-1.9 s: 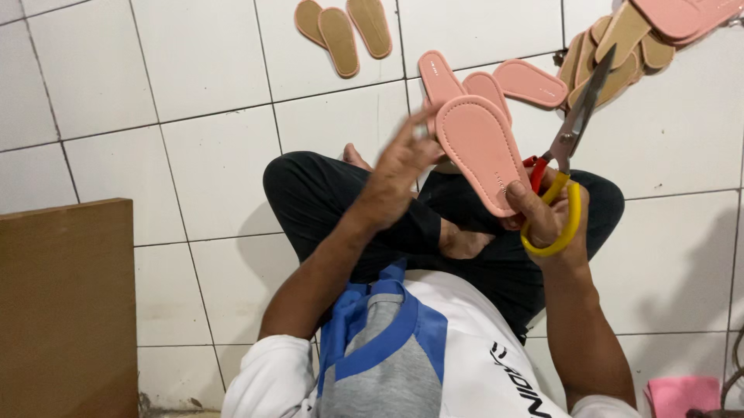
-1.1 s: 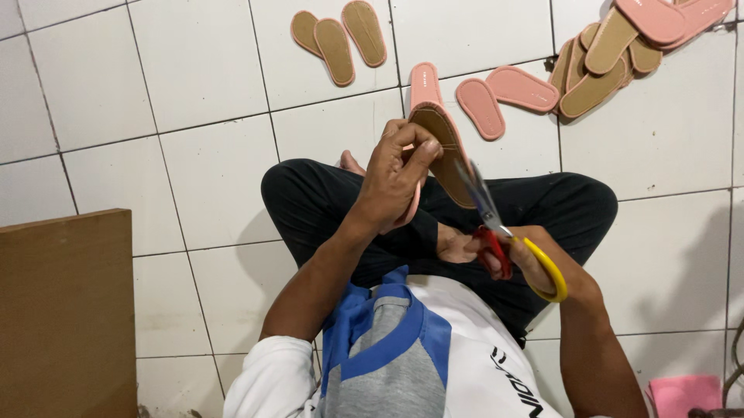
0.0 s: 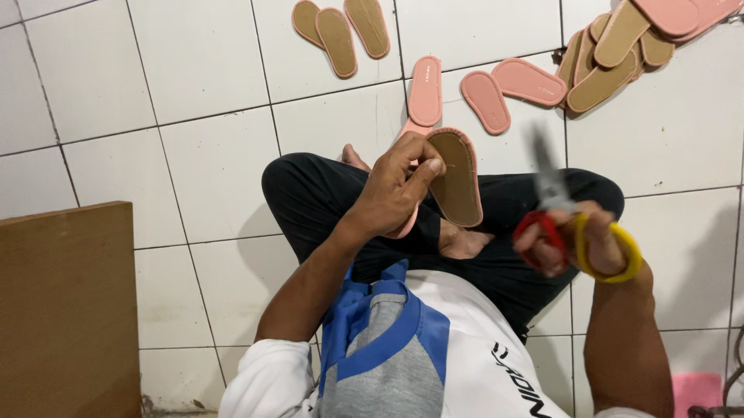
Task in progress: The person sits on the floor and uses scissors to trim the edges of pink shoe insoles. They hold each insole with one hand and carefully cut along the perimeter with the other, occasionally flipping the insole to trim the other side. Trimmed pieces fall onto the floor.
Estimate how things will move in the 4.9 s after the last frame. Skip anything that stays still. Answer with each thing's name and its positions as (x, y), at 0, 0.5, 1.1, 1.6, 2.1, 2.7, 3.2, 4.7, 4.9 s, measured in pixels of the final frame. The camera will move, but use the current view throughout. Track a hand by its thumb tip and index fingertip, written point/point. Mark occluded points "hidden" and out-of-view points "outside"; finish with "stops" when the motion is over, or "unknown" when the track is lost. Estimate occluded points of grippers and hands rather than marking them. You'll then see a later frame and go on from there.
scissors with red and yellow handles: (556, 200) (518, 128) (464, 186) (543, 154) (570, 168) (492, 219) (490, 219) (474, 212) (473, 210)
pink insole with tan underside: (456, 176) (442, 122) (357, 35) stops
pink insole with tan underside: (405, 221) (386, 217) (430, 174) (489, 174) (484, 134) (480, 141) (484, 141) stops
left hand: (439, 161)/(437, 166) (398, 153)/(408, 156) (400, 119)/(421, 124) (447, 168)/(453, 180) (433, 121)/(451, 141) (430, 126)/(452, 143) (429, 130)/(450, 145) (422, 131)/(447, 144) (423, 135)/(446, 149)
right hand: (607, 212)/(528, 243) (468, 161)/(474, 154) (437, 195)/(453, 188) (513, 187)/(511, 183) (544, 185)/(537, 175) (551, 230)/(479, 270) (549, 228)/(473, 271) (522, 215)/(460, 263) (519, 212)/(478, 248)

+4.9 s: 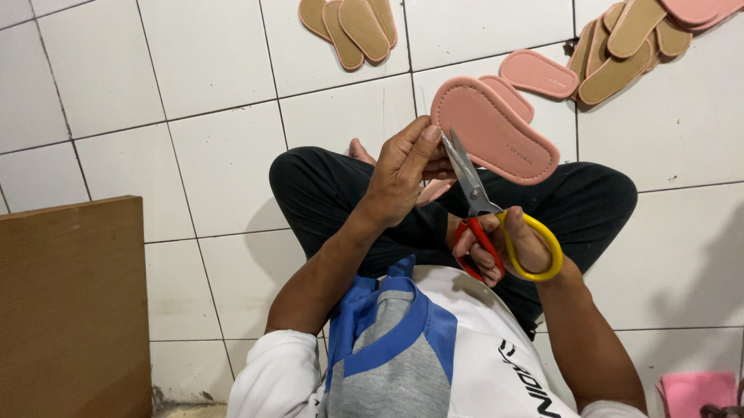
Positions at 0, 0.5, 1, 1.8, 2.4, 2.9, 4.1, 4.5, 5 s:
scissors with red and yellow handles: (480, 204) (584, 141) (586, 131) (505, 207) (531, 172) (448, 171) (490, 212) stops
pink insole with tan underside: (494, 131) (491, 154) (486, 151) (461, 159) (466, 150) (376, 26) stops
pink insole with tan underside: hidden hidden hidden (413, 218) (411, 216) (415, 186) (473, 136) stops
left hand: (430, 129)/(453, 142) (438, 149)/(462, 141) (452, 167)/(462, 163) (447, 150)/(452, 158) (430, 148)/(437, 147) (395, 114)/(403, 117) (420, 109)/(447, 126) stops
right hand: (527, 206)/(485, 243) (546, 168)/(540, 184) (543, 161)/(535, 182) (546, 222)/(485, 246) (493, 190)/(497, 186) (431, 212)/(449, 165) (542, 225)/(476, 254) (549, 217)/(482, 260) (548, 220)/(480, 260)

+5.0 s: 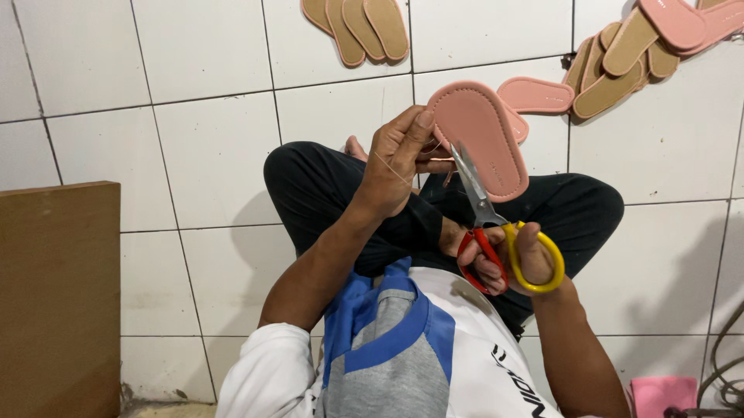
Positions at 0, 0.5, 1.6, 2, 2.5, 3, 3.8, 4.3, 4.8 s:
scissors with red and yellow handles: (486, 214) (481, 215) (562, 147) (514, 154) (494, 203) (518, 146) (543, 152) (493, 233) (487, 225)
pink insole with tan underside: (479, 140) (484, 148) (486, 150) (473, 173) (462, 154) (461, 123) (398, 36) stops
pink insole with tan underside: hidden hidden hidden hidden (421, 204) (411, 212) (488, 175) (483, 146) (487, 151)
left hand: (424, 115)/(451, 127) (428, 123)/(451, 141) (453, 157)/(458, 161) (456, 170)/(463, 165) (454, 142)/(453, 153) (420, 153)/(427, 157) (434, 144)/(459, 155) (431, 121)/(454, 134) (436, 124)/(456, 142)
right hand: (540, 228)/(470, 264) (536, 224)/(469, 265) (524, 185)/(508, 190) (507, 183)/(490, 205) (528, 221)/(474, 240) (479, 167)/(481, 174) (502, 167)/(518, 160) (533, 252)/(473, 265) (542, 240)/(471, 272)

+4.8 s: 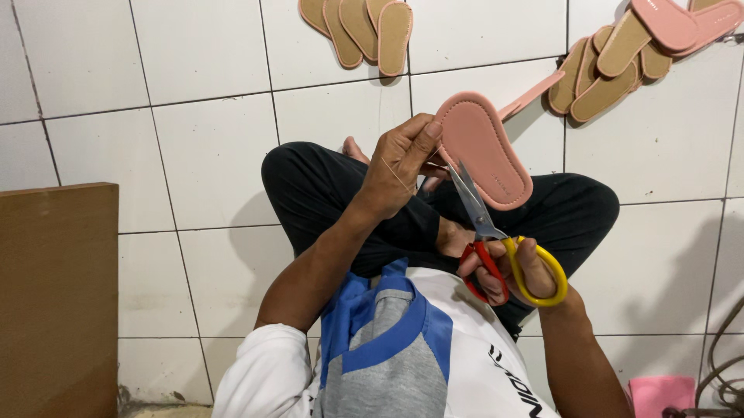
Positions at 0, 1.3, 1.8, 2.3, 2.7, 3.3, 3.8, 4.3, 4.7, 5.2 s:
scissors with red and yellow handles: (485, 225) (536, 216) (567, 155) (566, 164) (517, 169) (495, 220) (497, 208) (505, 219) (494, 220) (498, 216)
pink insole with tan underside: (484, 151) (482, 144) (499, 163) (501, 162) (482, 177) (464, 164) (464, 171) (448, 162) (450, 173) (456, 181)
pink insole with tan underside: hidden hidden hidden (442, 184) (436, 188) (428, 194) (424, 196) (414, 191) hidden hidden
pink insole with tan underside: (531, 95) (530, 96) (528, 96) (532, 97) (516, 117) (513, 127) (515, 126) (505, 128) stops
pink insole with tan underside: (566, 77) (566, 77) (568, 78) (566, 81) (565, 88) (555, 102) stops
left hand: (433, 125)/(453, 143) (429, 127)/(451, 139) (454, 175)/(464, 168) (444, 163)/(448, 128) (445, 184)/(457, 162) (446, 151)/(450, 159) (444, 159)/(447, 167) (425, 149)/(430, 155) (431, 160)/(436, 169) (438, 172)/(441, 178)
right hand: (539, 239)/(469, 272) (555, 237)/(518, 224) (537, 188)/(515, 193) (528, 189)/(515, 202) (515, 199)/(491, 204) (532, 238)/(475, 251) (530, 221)/(484, 252) (532, 232)/(485, 255) (553, 228)/(478, 271) (551, 228)/(483, 262)

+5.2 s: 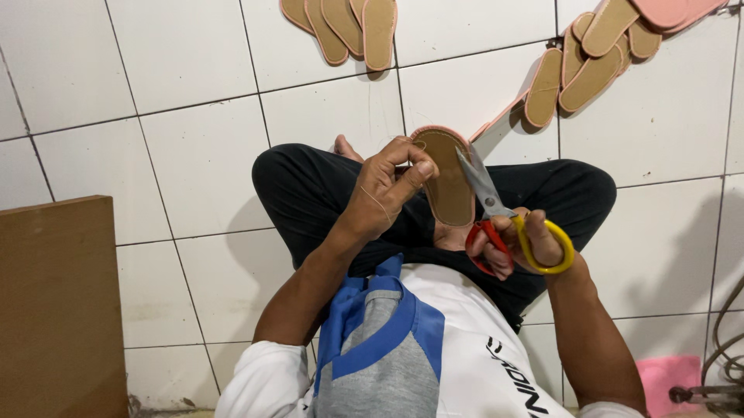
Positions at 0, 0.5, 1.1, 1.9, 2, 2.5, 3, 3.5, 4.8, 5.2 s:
scissors with red and yellow handles: (494, 207) (516, 170) (442, 191) (474, 149) (490, 139) (489, 226) (485, 224) (487, 221) (468, 223) (460, 216)
pink insole with tan underside: (446, 175) (444, 164) (395, 23) stops
pink insole with tan underside: hidden hidden (420, 192) (451, 190) (472, 186) (459, 147) (463, 154) (466, 156) (462, 164) (468, 164)
pink insole with tan underside: (499, 120) (497, 117) (478, 127) (489, 129) (487, 125) (476, 120) stops
pink insole with tan underside: (543, 88) (543, 88) (543, 88) (519, 120) (518, 113) (506, 125) stops
pink insole with tan underside: (589, 81) (589, 81) (589, 81) (550, 94) stops
pink insole with tan underside: (572, 56) (572, 56) (572, 56) (539, 74) (538, 70) (534, 64) stops
left hand: (431, 166)/(434, 172) (425, 155)/(428, 162) (404, 129)/(416, 134) (417, 172)/(428, 182) (426, 162)/(443, 172) (410, 128)/(434, 136) (414, 134)/(439, 143) (410, 135)/(440, 140) (404, 127)/(431, 146) (407, 142)/(431, 152)
right hand: (548, 216)/(482, 253) (479, 201)/(485, 195) (418, 224)/(445, 181) (464, 183)/(483, 159) (484, 170)/(501, 139) (538, 239)/(473, 265) (544, 232)/(483, 274) (531, 238)/(477, 265) (512, 233)/(458, 271) (514, 216)/(452, 272)

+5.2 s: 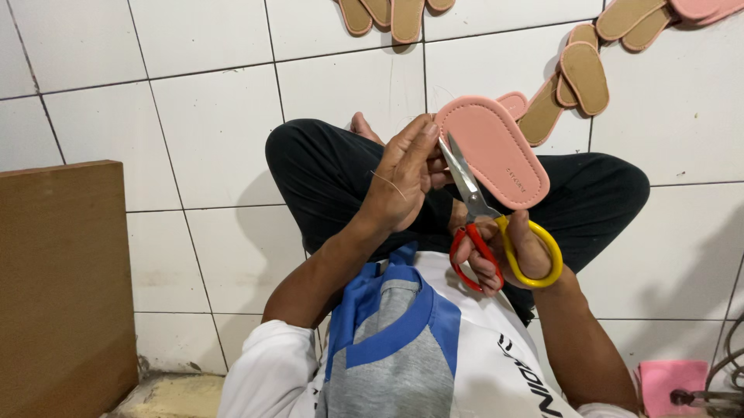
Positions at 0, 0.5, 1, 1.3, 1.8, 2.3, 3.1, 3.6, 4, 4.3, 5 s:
scissors with red and yellow handles: (477, 206) (470, 204) (470, 204) (472, 206) (578, 162) (580, 159) (538, 151) (540, 179) (520, 208) (513, 199) (482, 173)
pink insole with tan underside: (492, 152) (492, 154) (494, 155) (494, 154) (481, 133) (489, 156) (476, 176) (474, 159) (475, 157) (474, 169) (454, 159)
pink insole with tan underside: hidden hidden hidden hidden hidden hidden hidden hidden (418, 204) (449, 113) (449, 113)
left hand: (429, 124)/(453, 137) (428, 128)/(459, 128) (426, 133)/(457, 126) (428, 135)/(456, 127) (416, 126)/(444, 114) (374, 115)/(379, 86) (453, 169)/(464, 147) (455, 144)/(462, 153) (447, 137)/(459, 151) (454, 152)/(463, 164) (404, 138)/(414, 144)
right hand: (535, 210)/(463, 262) (526, 214)/(453, 255) (526, 214)/(453, 257) (526, 213)/(456, 253) (535, 196)/(536, 178) (526, 189)/(533, 184) (514, 184)/(495, 184) (532, 195)/(509, 189) (557, 219)/(499, 247) (561, 218)/(499, 241) (462, 191)/(465, 176)

